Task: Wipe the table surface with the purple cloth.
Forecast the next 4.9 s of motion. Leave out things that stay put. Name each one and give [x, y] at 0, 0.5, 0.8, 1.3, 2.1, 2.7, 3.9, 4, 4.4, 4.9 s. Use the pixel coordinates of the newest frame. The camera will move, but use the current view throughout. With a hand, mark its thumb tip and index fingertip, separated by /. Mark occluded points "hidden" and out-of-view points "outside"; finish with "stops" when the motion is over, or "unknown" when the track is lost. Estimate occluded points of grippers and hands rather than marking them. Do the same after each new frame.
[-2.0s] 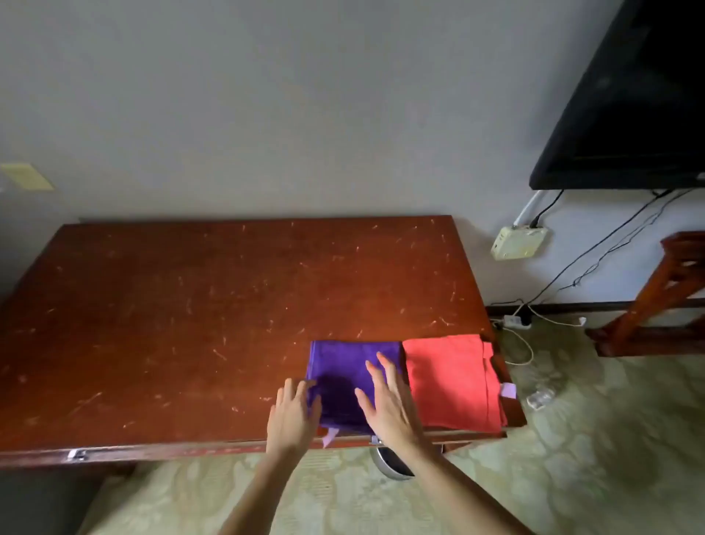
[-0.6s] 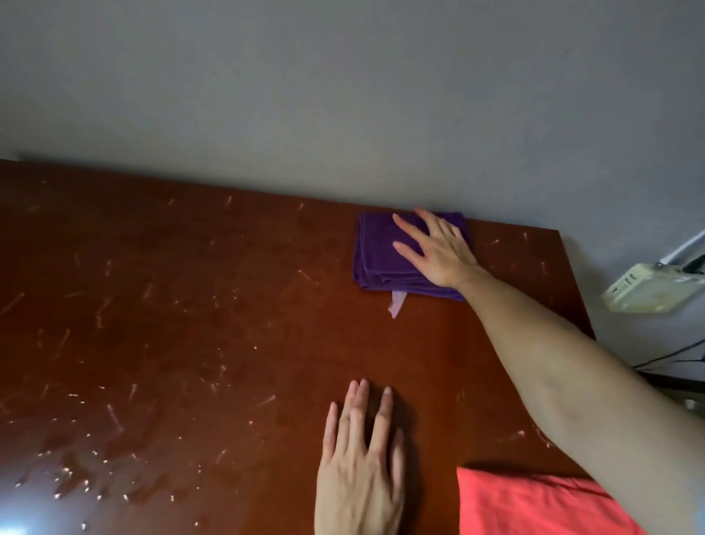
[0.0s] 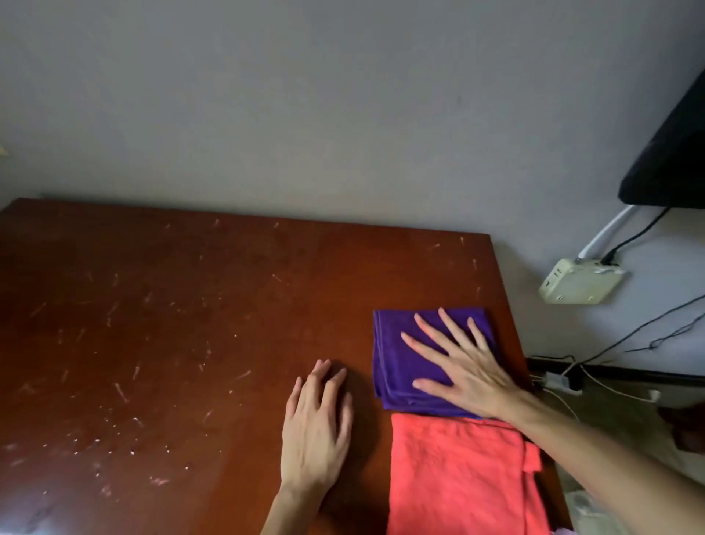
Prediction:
folded purple cloth: [435, 362] [441, 305] [446, 253] [476, 343] [407, 272] [376, 272] [217, 330] [233, 299] [257, 244] [186, 344]
left hand: [346, 398]/[346, 375] [379, 356]/[378, 332] [379, 352]/[378, 332] [379, 353]/[377, 335] [323, 378]/[327, 354] [324, 376]/[325, 355] [79, 492]/[101, 448] [78, 496]/[103, 446] [81, 495]/[108, 444] [79, 476]/[86, 449]
right hand: [415, 382]/[405, 334] [421, 309]/[420, 273] [425, 250]/[433, 227] [455, 355]/[458, 312] [383, 270]/[388, 242] [345, 273]/[361, 247] [179, 338]/[209, 297] [199, 302]/[223, 270] [227, 248]/[246, 224] [147, 357]/[169, 314]

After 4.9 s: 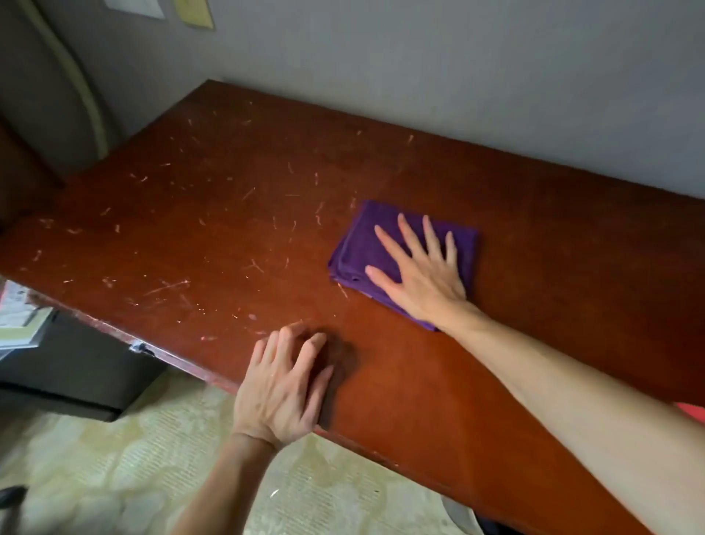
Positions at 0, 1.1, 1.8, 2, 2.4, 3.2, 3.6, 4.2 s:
folded purple cloth: [404, 261] [381, 161] [314, 260] [282, 321] [255, 249] [313, 128] [307, 208] [157, 283]
left hand: [328, 364]/[321, 339] [298, 342]/[318, 307] [260, 309]/[252, 306] [190, 319]/[184, 321] [211, 307]/[202, 310] [253, 291]/[258, 266] [242, 284]/[244, 273] [38, 325]/[30, 323]
right hand: [372, 265]/[384, 225] [354, 158]/[367, 135] [282, 273]/[289, 230] [244, 346]/[251, 293] [218, 255]/[231, 216] [285, 130]/[300, 110] [276, 216]/[287, 185] [103, 301]/[126, 256]

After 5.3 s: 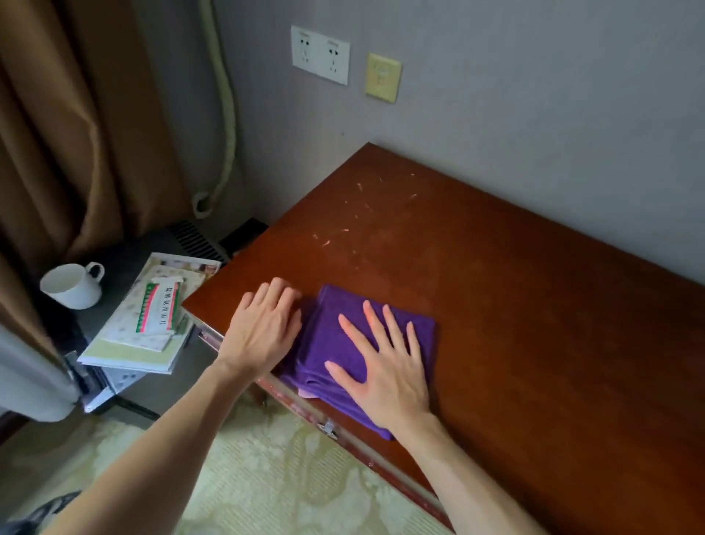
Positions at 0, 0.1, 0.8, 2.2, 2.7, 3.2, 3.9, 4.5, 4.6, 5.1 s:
folded purple cloth: [360, 355] [371, 339] [443, 204] [344, 239] [390, 170] [328, 215] [336, 245] [427, 185] [427, 192] [372, 361]
left hand: [297, 309]/[291, 301] [307, 303]/[302, 291] [305, 295]/[307, 276] [253, 265]/[251, 253] [257, 270]/[255, 260] [244, 250]/[246, 247] [276, 245]/[279, 235] [310, 272]/[325, 261] [312, 271]/[326, 260] [310, 280]/[320, 267]
right hand: [332, 361]/[346, 314] [342, 339]/[355, 296] [422, 197]/[442, 182] [317, 237]/[341, 215] [369, 164]/[388, 151] [305, 213]/[325, 193] [321, 247]/[333, 220] [409, 180]/[423, 165] [406, 191]/[421, 174] [339, 366]/[370, 327]

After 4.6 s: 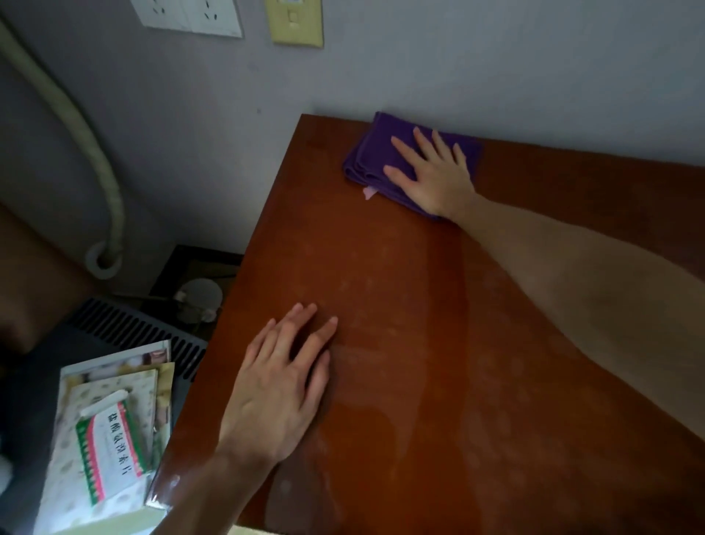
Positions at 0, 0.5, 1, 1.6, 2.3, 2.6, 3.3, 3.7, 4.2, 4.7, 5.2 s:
folded purple cloth: [413, 163] [476, 461] [504, 301] [510, 173] [678, 501] [668, 366] [664, 198] outside outside outside outside
left hand: [325, 353]/[332, 320] [332, 370]/[330, 334] [428, 368]/[422, 327] [448, 375]/[447, 337] [534, 437]/[524, 397] [574, 380]/[553, 349] [605, 383]/[575, 336] [620, 385]/[578, 340] outside/[699, 359] outside/[703, 347] outside
right hand: [387, 171]/[396, 140] [436, 492]/[446, 407] [486, 310]/[482, 259] [482, 178]/[498, 142] [623, 513]/[641, 425] [631, 375]/[646, 314] [632, 197]/[651, 172] outside outside outside outside

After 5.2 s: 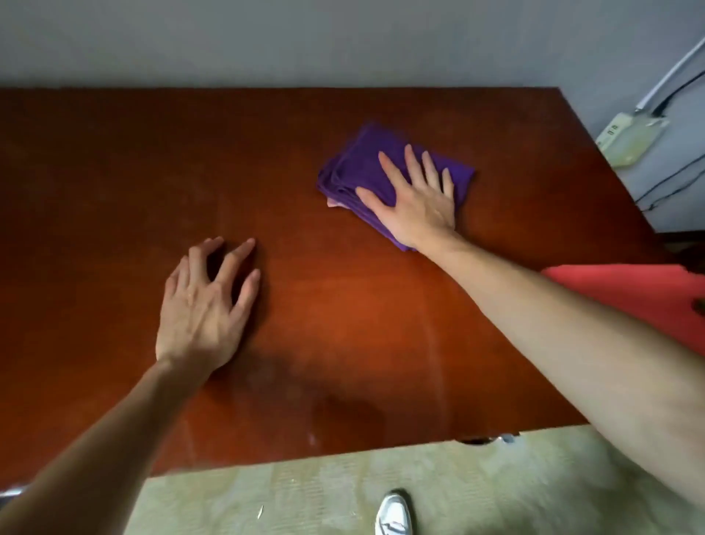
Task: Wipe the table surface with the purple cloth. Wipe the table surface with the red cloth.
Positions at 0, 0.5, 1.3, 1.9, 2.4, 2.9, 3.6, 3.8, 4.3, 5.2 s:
folded purple cloth: [395, 185] [451, 306] [475, 114] [554, 201] [511, 112] [481, 145] [462, 346] [467, 351] [469, 345] [469, 345]
folded red cloth: [644, 303] [644, 303] [644, 303] [644, 303] [644, 303] [644, 303] [644, 303] [644, 303] [629, 328] [538, 110]
left hand: [254, 273]/[246, 242] [356, 284]/[350, 261] [476, 212]/[456, 195] [469, 216]/[451, 202] [403, 203]/[391, 185] [403, 185]/[393, 168] [383, 301]/[371, 275] [421, 308]/[413, 279] [519, 281]/[501, 259] [514, 286]/[497, 255]
right hand: [360, 190]/[384, 154] [425, 317]/[446, 262] [462, 111]/[469, 85] [551, 205]/[552, 164] [501, 109]/[505, 81] [460, 147]/[474, 113] [457, 395]/[442, 324] [494, 375]/[472, 315] [586, 319]/[581, 269] [510, 98]/[509, 76]

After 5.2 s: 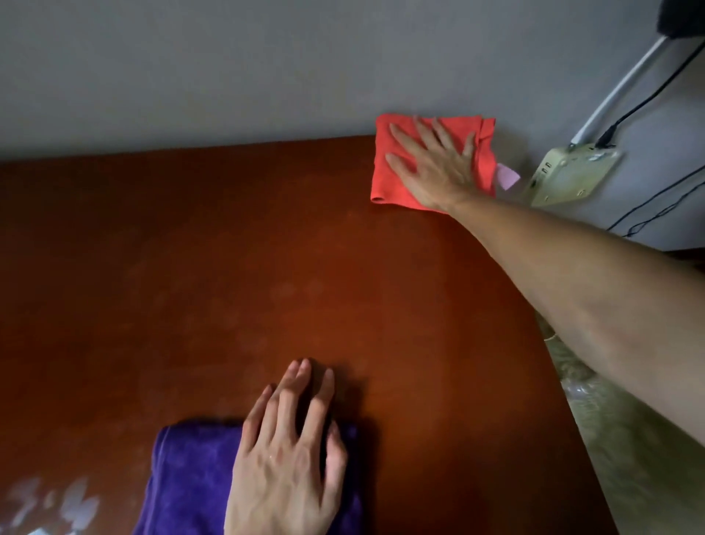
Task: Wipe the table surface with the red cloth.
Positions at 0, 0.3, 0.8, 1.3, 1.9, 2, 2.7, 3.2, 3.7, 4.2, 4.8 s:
folded red cloth: [434, 162] [427, 228] [387, 333] [355, 167] [302, 306] [294, 329] [272, 179] [239, 215] [179, 350] [184, 199] [130, 280]
left hand: [333, 430]/[329, 377] [333, 430]/[328, 381] [189, 390]/[178, 366] [163, 354]/[167, 314] [145, 354]/[158, 322] [133, 358]/[147, 326] [65, 338]/[87, 301] [69, 334]/[91, 300] outside/[10, 315] outside outside
right hand: [390, 154]/[395, 125] [377, 233]/[377, 192] [320, 346]/[323, 287] [300, 163]/[309, 131] [229, 328]/[231, 272] [218, 349]/[219, 290] [213, 183]/[216, 147] [167, 216]/[181, 176] [80, 373]/[88, 311] [113, 203]/[121, 164] [30, 293]/[58, 241]

